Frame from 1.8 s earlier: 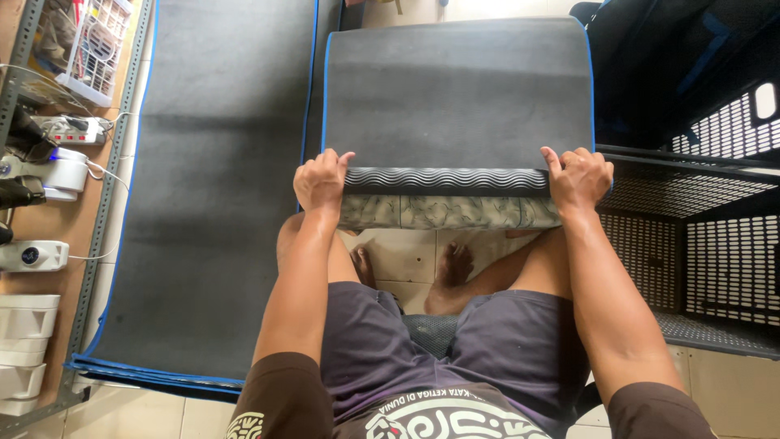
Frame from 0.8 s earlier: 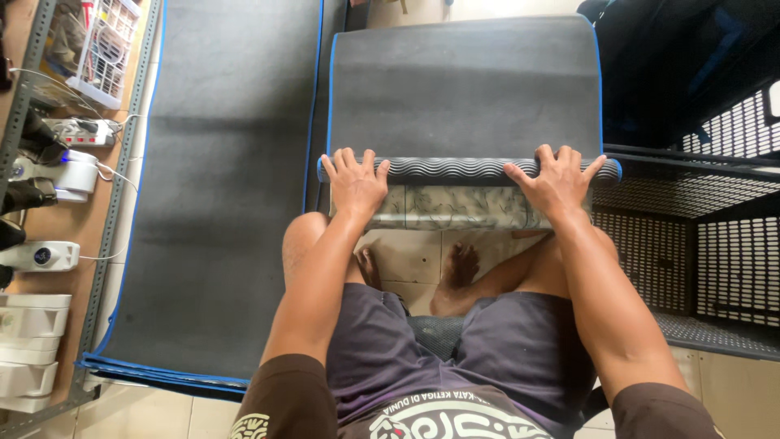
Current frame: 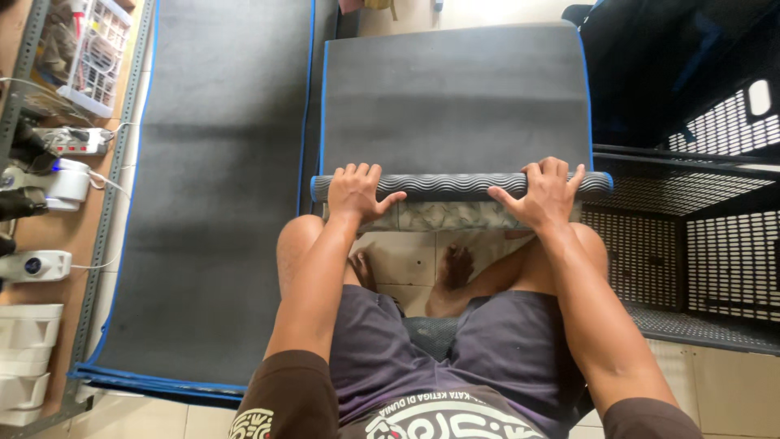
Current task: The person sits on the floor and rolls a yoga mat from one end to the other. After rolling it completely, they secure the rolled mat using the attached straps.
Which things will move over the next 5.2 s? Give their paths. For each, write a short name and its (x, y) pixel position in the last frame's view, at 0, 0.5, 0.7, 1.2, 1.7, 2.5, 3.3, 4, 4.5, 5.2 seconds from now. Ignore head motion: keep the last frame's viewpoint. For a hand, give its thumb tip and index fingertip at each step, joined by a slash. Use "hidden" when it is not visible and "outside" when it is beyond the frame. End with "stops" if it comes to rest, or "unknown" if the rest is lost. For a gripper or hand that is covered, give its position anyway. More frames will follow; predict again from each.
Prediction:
left hand: (404, 198)/(373, 179) (405, 196)/(376, 191) (406, 191)/(378, 184) (415, 195)/(386, 174) (416, 180)/(387, 172) (417, 200)/(383, 195) (425, 209)/(395, 186) (434, 198)/(401, 168) (435, 172)/(401, 153) (424, 205)/(395, 193)
right hand: (491, 194)/(525, 175) (491, 201)/(522, 186) (492, 197)/(521, 182) (492, 179)/(513, 170) (479, 187)/(510, 166) (485, 203)/(513, 190) (486, 195)/(510, 182) (478, 181)/(506, 167) (475, 184)/(499, 149) (469, 206)/(497, 184)

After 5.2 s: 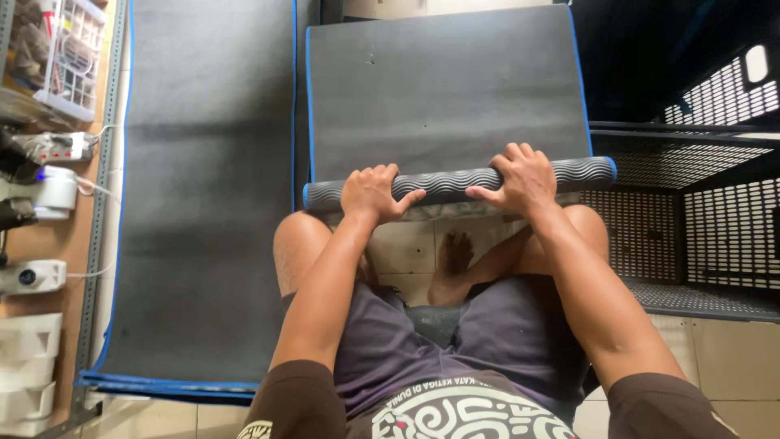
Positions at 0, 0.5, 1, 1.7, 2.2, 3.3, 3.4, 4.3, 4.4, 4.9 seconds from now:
black yoga mat with blue trim: (450, 121) (453, 124) (454, 119) (452, 106) (449, 101) (448, 117) stops
left hand: (422, 194)/(391, 183) (425, 207)/(394, 176) (421, 194)/(395, 173) (424, 182)/(395, 159) (428, 171)/(392, 150) (374, 170)/(368, 152) (339, 171)/(325, 142) (327, 161)/(307, 165) (327, 160)/(308, 164) (341, 164)/(305, 153)
right hand: (468, 192)/(495, 168) (467, 201)/(497, 172) (468, 197)/(495, 161) (464, 188)/(490, 147) (457, 172)/(486, 140) (459, 196)/(487, 166) (459, 193)/(487, 166) (575, 140)/(607, 125) (575, 138)/(602, 129) (569, 141)/(595, 132)

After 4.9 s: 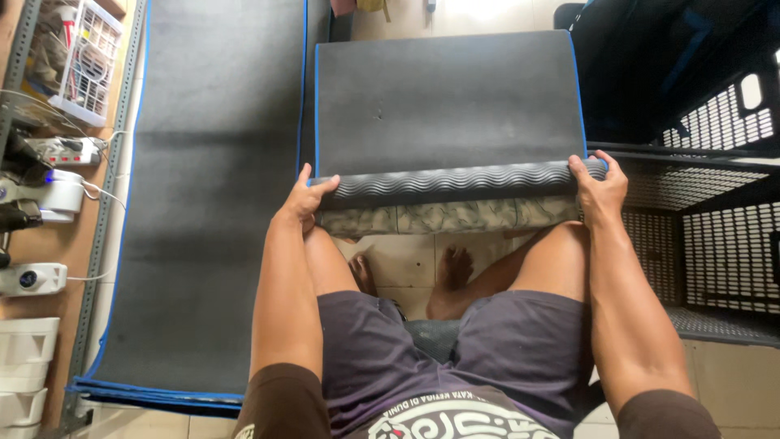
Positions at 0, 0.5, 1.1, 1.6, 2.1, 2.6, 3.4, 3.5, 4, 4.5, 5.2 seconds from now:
left hand: (348, 176)/(312, 164) (334, 172)/(308, 163) (334, 172)/(312, 186) (334, 172)/(310, 192) (334, 167)/(317, 177) (337, 175)/(322, 185) (423, 202)/(396, 169) (424, 199)/(396, 169) (421, 185)/(391, 176) (415, 209)/(396, 166) (420, 188)/(389, 168)
right hand: (570, 159)/(596, 151) (573, 159)/(600, 152) (574, 158)/(608, 151) (568, 159)/(588, 165) (570, 151)/(583, 158) (511, 185)/(548, 153) (500, 177)/(523, 161) (502, 177)/(524, 158) (487, 200)/(520, 164) (483, 193)/(515, 163) (483, 188)/(514, 158)

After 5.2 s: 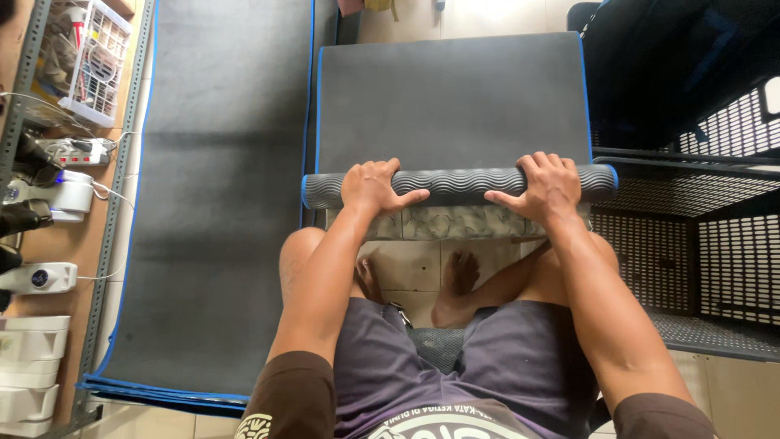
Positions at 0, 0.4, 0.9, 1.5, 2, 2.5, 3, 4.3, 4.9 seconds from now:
left hand: (424, 198)/(392, 177) (427, 215)/(394, 187) (333, 187)/(311, 162) (330, 172)/(327, 185) (330, 171)/(324, 185) (328, 185)/(326, 196) (334, 177)/(304, 208) (349, 182)/(324, 201) (340, 181)/(314, 199)
right hand: (489, 199)/(521, 168) (490, 211)/(524, 184) (491, 199)/(521, 185) (547, 161)/(560, 163) (586, 157)/(602, 154) (578, 171)/(592, 170) (574, 170)/(612, 186) (579, 160)/(594, 166) (520, 186)/(563, 156)

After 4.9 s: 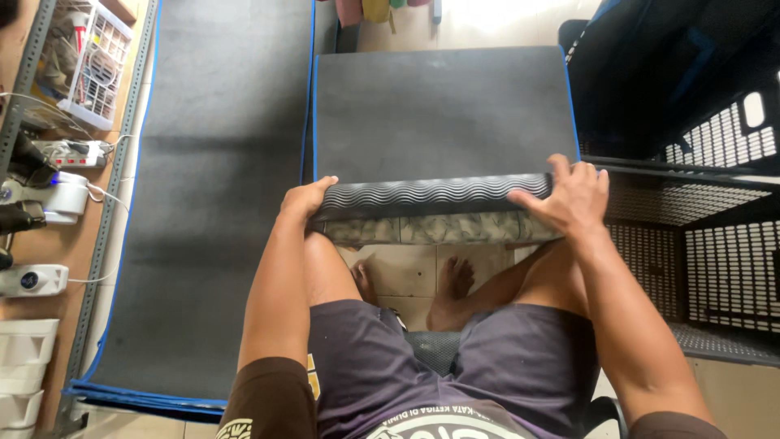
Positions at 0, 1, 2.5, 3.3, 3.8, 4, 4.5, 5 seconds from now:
black yoga mat with blue trim: (445, 141) (450, 128) (449, 137) (450, 128) (451, 120) (450, 122) (451, 137) (451, 138)
left hand: (341, 183)/(314, 201) (421, 184)/(387, 161) (424, 215)/(388, 193) (424, 217)/(399, 177) (424, 208)/(395, 176) (426, 205)/(396, 167) (427, 228)/(396, 194) (425, 229)/(405, 187)
right hand: (515, 190)/(556, 162) (480, 191)/(510, 153) (476, 228)/(501, 189) (472, 219)/(491, 178) (470, 211)/(492, 167) (472, 211)/(490, 167) (468, 227)/(491, 185) (469, 227)/(488, 192)

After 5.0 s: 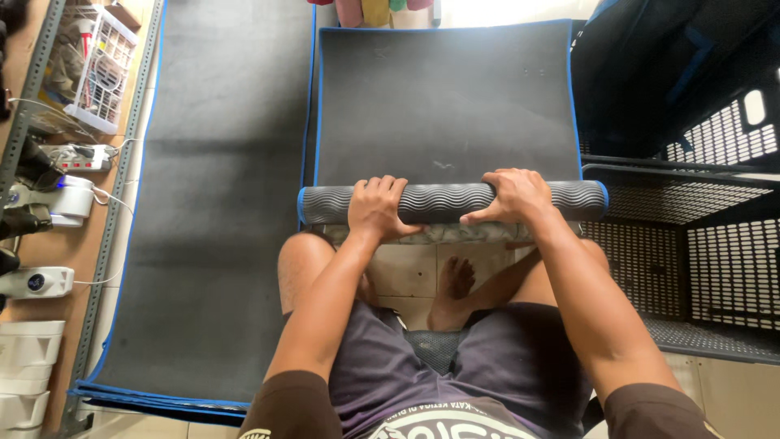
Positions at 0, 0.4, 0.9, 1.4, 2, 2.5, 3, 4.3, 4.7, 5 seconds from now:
black yoga mat with blue trim: (447, 137) (444, 133) (446, 124) (446, 118) (443, 151) (447, 161) (446, 154) (446, 137) (449, 143) (448, 165)
left hand: (423, 227)/(403, 186) (422, 221)/(399, 184) (422, 210)/(404, 168) (425, 197)/(404, 157) (429, 233)/(402, 194) (425, 236)/(406, 193) (426, 225)/(405, 184) (429, 194)/(408, 157) (420, 203)/(411, 153) (426, 219)/(408, 178)
right hand: (465, 225)/(485, 190) (465, 219)/(481, 175) (466, 207)/(481, 166) (462, 196)/(480, 152) (468, 235)/(476, 181) (466, 236)/(476, 195) (465, 228)/(474, 180) (460, 196)/(469, 150) (460, 199)/(469, 153) (458, 215)/(471, 177)

